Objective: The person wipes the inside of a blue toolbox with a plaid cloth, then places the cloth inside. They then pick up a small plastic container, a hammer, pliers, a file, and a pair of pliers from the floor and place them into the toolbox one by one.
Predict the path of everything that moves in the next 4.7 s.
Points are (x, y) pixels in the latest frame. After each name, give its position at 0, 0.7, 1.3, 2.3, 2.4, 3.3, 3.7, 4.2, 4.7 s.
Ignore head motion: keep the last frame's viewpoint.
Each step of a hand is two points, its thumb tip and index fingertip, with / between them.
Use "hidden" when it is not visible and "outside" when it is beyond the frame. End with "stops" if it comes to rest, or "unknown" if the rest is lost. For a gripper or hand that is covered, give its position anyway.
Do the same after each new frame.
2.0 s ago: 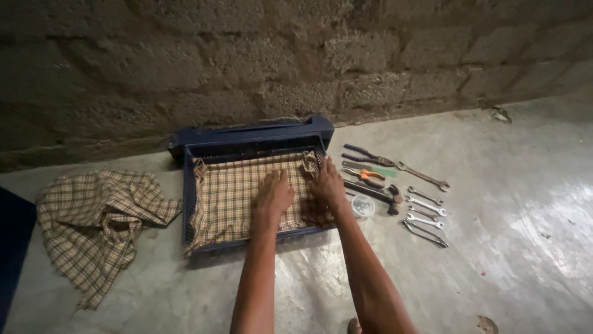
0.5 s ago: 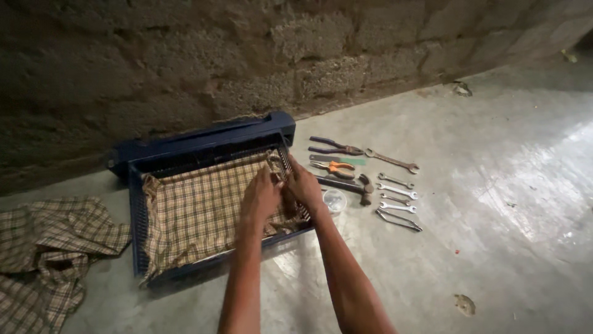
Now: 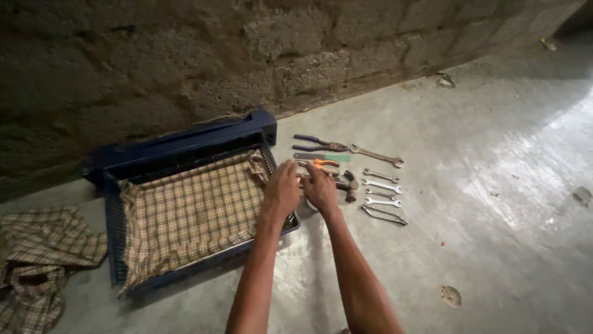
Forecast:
small clear plastic container: (312, 203) (325, 198) (325, 193) (292, 166) (280, 169) (189, 203) (158, 212) (136, 212) (129, 201)
left hand: (293, 178)/(294, 161) (325, 203)/(311, 181) (328, 196)/(313, 187) (303, 178)/(279, 157) (293, 178)/(268, 154) (200, 210)/(173, 193) (160, 226)/(136, 206) (143, 222)/(126, 207) (139, 224)/(123, 203)
right hand: (301, 176)/(306, 161) (330, 193)/(334, 184) (335, 192)/(334, 194) (307, 159)/(303, 159) (296, 160)/(293, 158) (200, 207)/(204, 192) (169, 219)/(174, 199) (145, 221)/(143, 204) (150, 224)/(144, 200)

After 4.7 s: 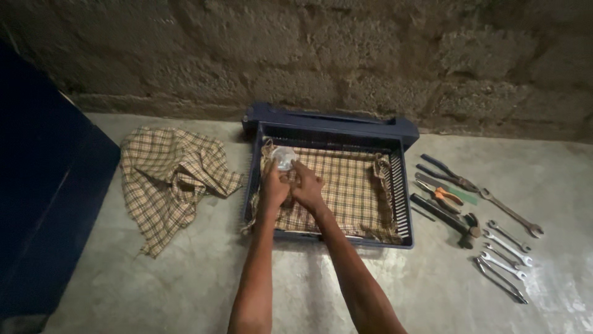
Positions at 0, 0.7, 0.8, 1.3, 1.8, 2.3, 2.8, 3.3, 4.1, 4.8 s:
left hand: (281, 179)/(277, 157) (288, 184)/(280, 158) (288, 176)/(277, 157) (285, 183)/(274, 158) (281, 166)/(284, 151) (272, 169)/(264, 137) (278, 166)/(265, 138) (261, 164)/(264, 155) (252, 184)/(268, 162) (290, 175)/(298, 158)
right hand: (292, 184)/(294, 162) (280, 204)/(289, 169) (281, 209)/(287, 171) (284, 202)/(286, 167) (293, 189)/(288, 165) (280, 190)/(275, 168) (280, 189)/(270, 166) (257, 197)/(255, 175) (268, 206)/(269, 205) (332, 197)/(338, 194)

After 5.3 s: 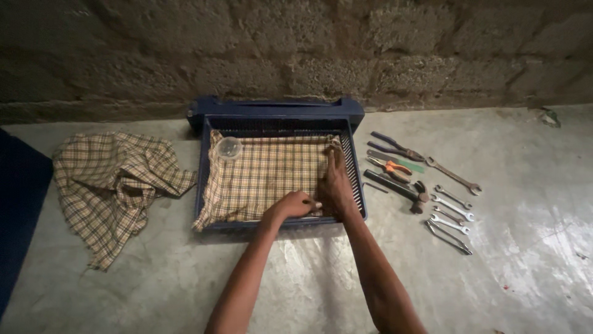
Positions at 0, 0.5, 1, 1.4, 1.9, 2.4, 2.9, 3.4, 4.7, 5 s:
left hand: (315, 208)/(313, 209) (304, 194)/(304, 193) (298, 174)/(302, 165) (323, 193)/(325, 172) (296, 176)/(298, 172) (303, 187)/(300, 181) (300, 188)/(304, 182) (300, 189)/(305, 184) (301, 190)/(290, 170) (295, 199)/(292, 172)
right hand: (325, 177)/(332, 150) (325, 165)/(332, 148) (320, 163)/(330, 150) (322, 168)/(329, 138) (308, 170)/(312, 154) (309, 167)/(314, 152) (316, 156)/(324, 149) (321, 153)/(326, 139) (304, 184)/(320, 159) (298, 193)/(314, 165)

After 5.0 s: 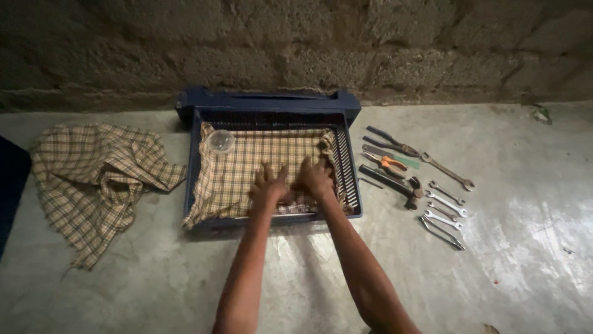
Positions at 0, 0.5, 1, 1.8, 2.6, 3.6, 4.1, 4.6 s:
thin metal hex key: (372, 183) (372, 183) (372, 183) (372, 183) (372, 183) (382, 184) (388, 182) (394, 182)
left hand: (288, 190)/(284, 162) (262, 208)/(235, 167) (257, 197)/(232, 168) (328, 177)/(324, 151) (376, 172)/(383, 167) (385, 195)/(372, 177) (394, 191)/(382, 174) (389, 174)/(392, 171)
right hand: (290, 185)/(307, 156) (307, 176)/(324, 161) (306, 190)/(315, 168) (349, 158)/(350, 153) (414, 192)/(409, 194) (411, 186)/(401, 188) (408, 188)/(398, 187) (404, 194)/(405, 190)

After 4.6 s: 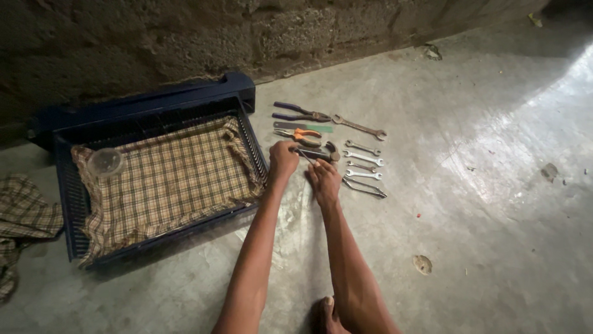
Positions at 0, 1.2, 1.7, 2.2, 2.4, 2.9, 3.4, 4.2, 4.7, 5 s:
thin metal hex key: (305, 156) (214, 140) (164, 166) (118, 175) (118, 178) stops
left hand: (293, 150)/(296, 146) (193, 153)/(196, 139) (133, 186)/(137, 175) (120, 201)/(97, 186) (118, 206)/(99, 188) (120, 215)/(100, 192) (124, 219)/(98, 192) (125, 222)/(95, 194) (120, 216)/(98, 188) (143, 208)/(114, 181)
right hand: (317, 165)/(317, 161) (229, 139)/(230, 133) (175, 169)/(174, 161) (127, 207)/(125, 170) (126, 217)/(124, 174) (122, 200)/(124, 179) (109, 209)/(119, 178) (118, 211)/(118, 183) (133, 207)/(140, 175) (164, 183)/(172, 155)

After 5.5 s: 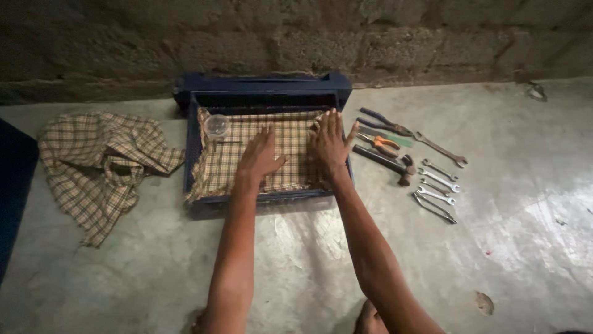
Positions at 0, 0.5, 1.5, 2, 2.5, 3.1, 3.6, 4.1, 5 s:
orange-handled pliers: (379, 142) (379, 142) (379, 142) (379, 142) (379, 142) (379, 142) (377, 143) (383, 137) (391, 135)
left hand: (287, 159)/(270, 127) (316, 146)/(298, 119) (361, 146)/(364, 131) (359, 162)/(356, 159) (374, 162)/(358, 140) (382, 138)/(377, 138) (375, 141)/(364, 133) (382, 135)/(376, 134) (384, 138)/(386, 132)
right hand: (314, 132)/(328, 112) (346, 137)/(363, 122) (392, 179)/(416, 161) (403, 177)/(413, 179) (408, 177)/(409, 183) (410, 176)/(410, 183) (398, 175)/(396, 182) (404, 169)/(397, 178) (426, 173)/(401, 177)

